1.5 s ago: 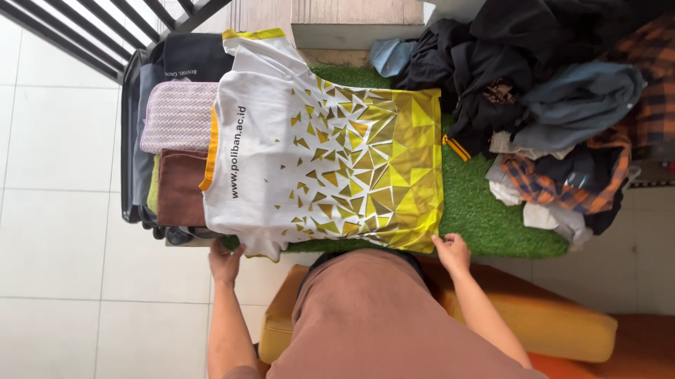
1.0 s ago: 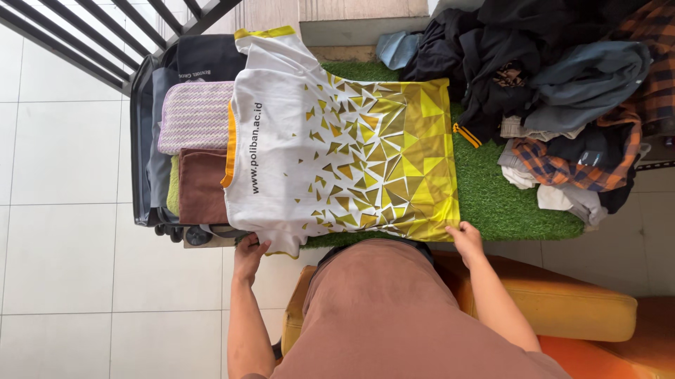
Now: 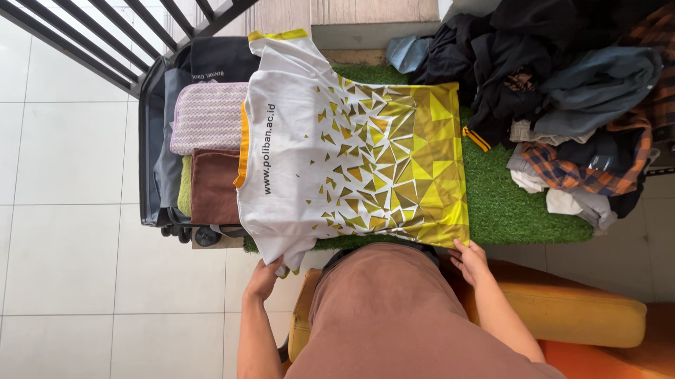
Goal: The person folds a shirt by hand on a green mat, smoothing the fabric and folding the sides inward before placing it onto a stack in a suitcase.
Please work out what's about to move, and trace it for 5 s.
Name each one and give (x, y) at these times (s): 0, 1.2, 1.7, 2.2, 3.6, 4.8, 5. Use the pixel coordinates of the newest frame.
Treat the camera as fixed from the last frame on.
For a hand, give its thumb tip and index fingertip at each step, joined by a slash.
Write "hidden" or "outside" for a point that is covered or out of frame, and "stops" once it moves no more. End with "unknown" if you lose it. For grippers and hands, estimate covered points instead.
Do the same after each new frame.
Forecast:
white and yellow patterned T-shirt: (352, 158) (348, 159) (349, 141) (344, 149) (343, 150) (335, 154) (336, 160)
left hand: (282, 255)/(283, 252) (274, 266)/(282, 245) (253, 171)/(281, 158) (254, 197)/(238, 184) (242, 189)/(241, 187) (227, 200)/(229, 204) (237, 203)/(234, 201)
right hand: (453, 237)/(451, 236) (474, 213)/(469, 214) (462, 175)/(456, 175) (454, 203)/(464, 197) (454, 206)/(455, 206) (451, 209)/(450, 210) (447, 207)/(446, 210)

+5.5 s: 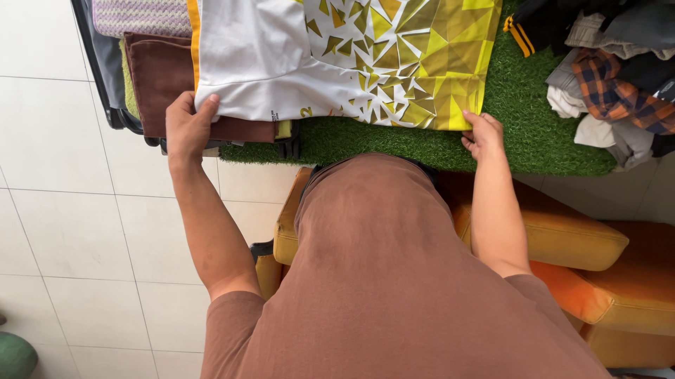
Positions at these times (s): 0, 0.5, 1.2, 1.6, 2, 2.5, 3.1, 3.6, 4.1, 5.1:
white and yellow patterned T-shirt: (343, 47) (359, 42) (357, 39) (362, 44) (369, 36) (368, 25) (361, 29) (366, 25) (361, 34) outside
left hand: (214, 96)/(206, 92) (227, 93)/(217, 86) (265, 59)/(240, 26) (258, 5)/outside outside (316, 74)/(305, 43) (311, 78)/(293, 44) (397, 115)/(397, 95) (359, 102)/(355, 88) outside
right hand: (467, 112)/(469, 117) (502, 106)/(501, 113) (490, 95)/(502, 78) (476, 92)/(478, 86) (480, 90)/(482, 87) (443, 108)/(449, 86) (455, 106)/(471, 76) (426, 117)/(424, 103) (466, 87)/(452, 79) (485, 12)/outside

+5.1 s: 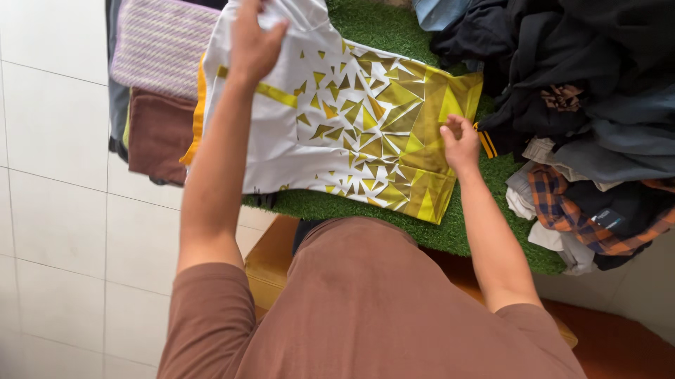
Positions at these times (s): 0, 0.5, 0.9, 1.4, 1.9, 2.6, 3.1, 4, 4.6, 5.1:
white and yellow patterned T-shirt: (329, 111) (331, 114) (328, 105) (328, 131) (323, 151) (318, 158) (322, 153) (315, 129) (319, 125) (322, 133)
left hand: (283, 24)/outside outside outside (251, 106)/(260, 111) (231, 169)/(241, 164) (231, 176)/(237, 154) (272, 122)/(262, 91) (222, 62)/(199, 46) (195, 20)/(196, 17) (211, 33)/(208, 38)
right hand: (444, 128)/(450, 117) (457, 101)/(460, 79) (457, 105)/(457, 98) (459, 142)/(459, 134) (450, 161)/(447, 152) (436, 173)/(447, 161) (408, 145)/(424, 123) (437, 156)/(463, 137) (436, 157)/(463, 136) (440, 154)/(466, 134)

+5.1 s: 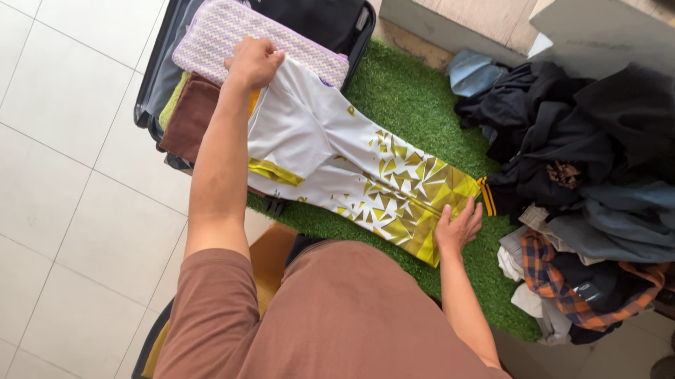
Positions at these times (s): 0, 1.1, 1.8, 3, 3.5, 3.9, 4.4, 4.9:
white and yellow patterned T-shirt: (350, 160) (347, 162) (346, 164) (345, 165) (347, 168) (338, 160) (333, 158) (324, 158)
left hand: (280, 50)/(274, 53) (387, 228)/(399, 213) (427, 258)/(457, 246) (435, 249)/(436, 245) (440, 251)/(430, 244) (378, 225)/(387, 218) (352, 213)/(369, 193) (341, 210)/(340, 187)
right hand: (445, 208)/(471, 196) (455, 206)/(459, 206) (450, 204)/(452, 199) (467, 191)/(470, 195) (455, 180)/(464, 179) (419, 160)/(422, 153) (390, 147)/(395, 145) (412, 153)/(423, 144)

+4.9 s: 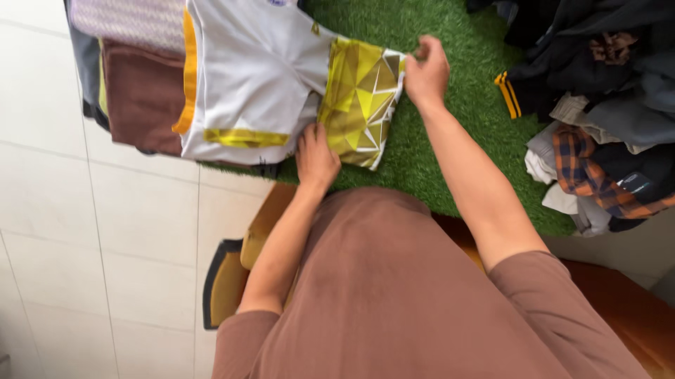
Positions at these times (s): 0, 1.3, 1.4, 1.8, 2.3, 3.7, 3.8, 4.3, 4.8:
white and yellow patterned T-shirt: (290, 89) (318, 94) (335, 98) (415, 123) (443, 143) (421, 134) (421, 135) (414, 135) (422, 121)
left hand: (328, 149)/(321, 121) (407, 169)/(408, 157) (416, 173)/(418, 161) (452, 200)/(458, 190) (404, 193)/(414, 180) (332, 140)/(329, 128) (330, 139)/(326, 127) (320, 137)/(313, 121) (319, 138)/(311, 120)
right hand: (404, 51)/(417, 33) (448, 80)/(448, 84) (462, 83)/(462, 88) (511, 116)/(513, 122) (529, 132)/(544, 128) (411, 40)/(393, 46) (410, 39)/(391, 45) (399, 34)/(381, 32) (515, 70)/(503, 57)

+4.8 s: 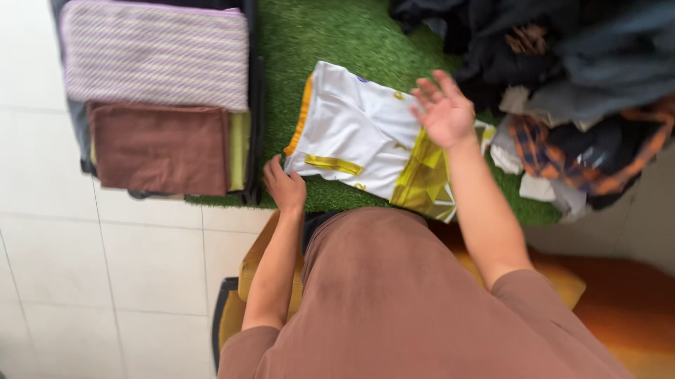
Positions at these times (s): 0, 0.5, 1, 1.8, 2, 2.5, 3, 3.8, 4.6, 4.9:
left hand: (294, 169)/(284, 155) (396, 192)/(389, 179) (401, 197)/(397, 192) (378, 184)/(373, 181) (379, 183)/(373, 180) (363, 157)/(358, 137) (366, 111)/(364, 84) (427, 205)/(449, 200) (432, 208)/(440, 210) (433, 211)/(440, 207)
right hand: (450, 81)/(438, 73) (438, 114)/(434, 100) (441, 119)/(438, 109) (423, 98)/(423, 92) (422, 92)/(422, 85) (416, 113)/(426, 92) (456, 154)/(477, 137) (475, 126)/(474, 124) (472, 125)/(473, 128) (474, 116)/(480, 119)

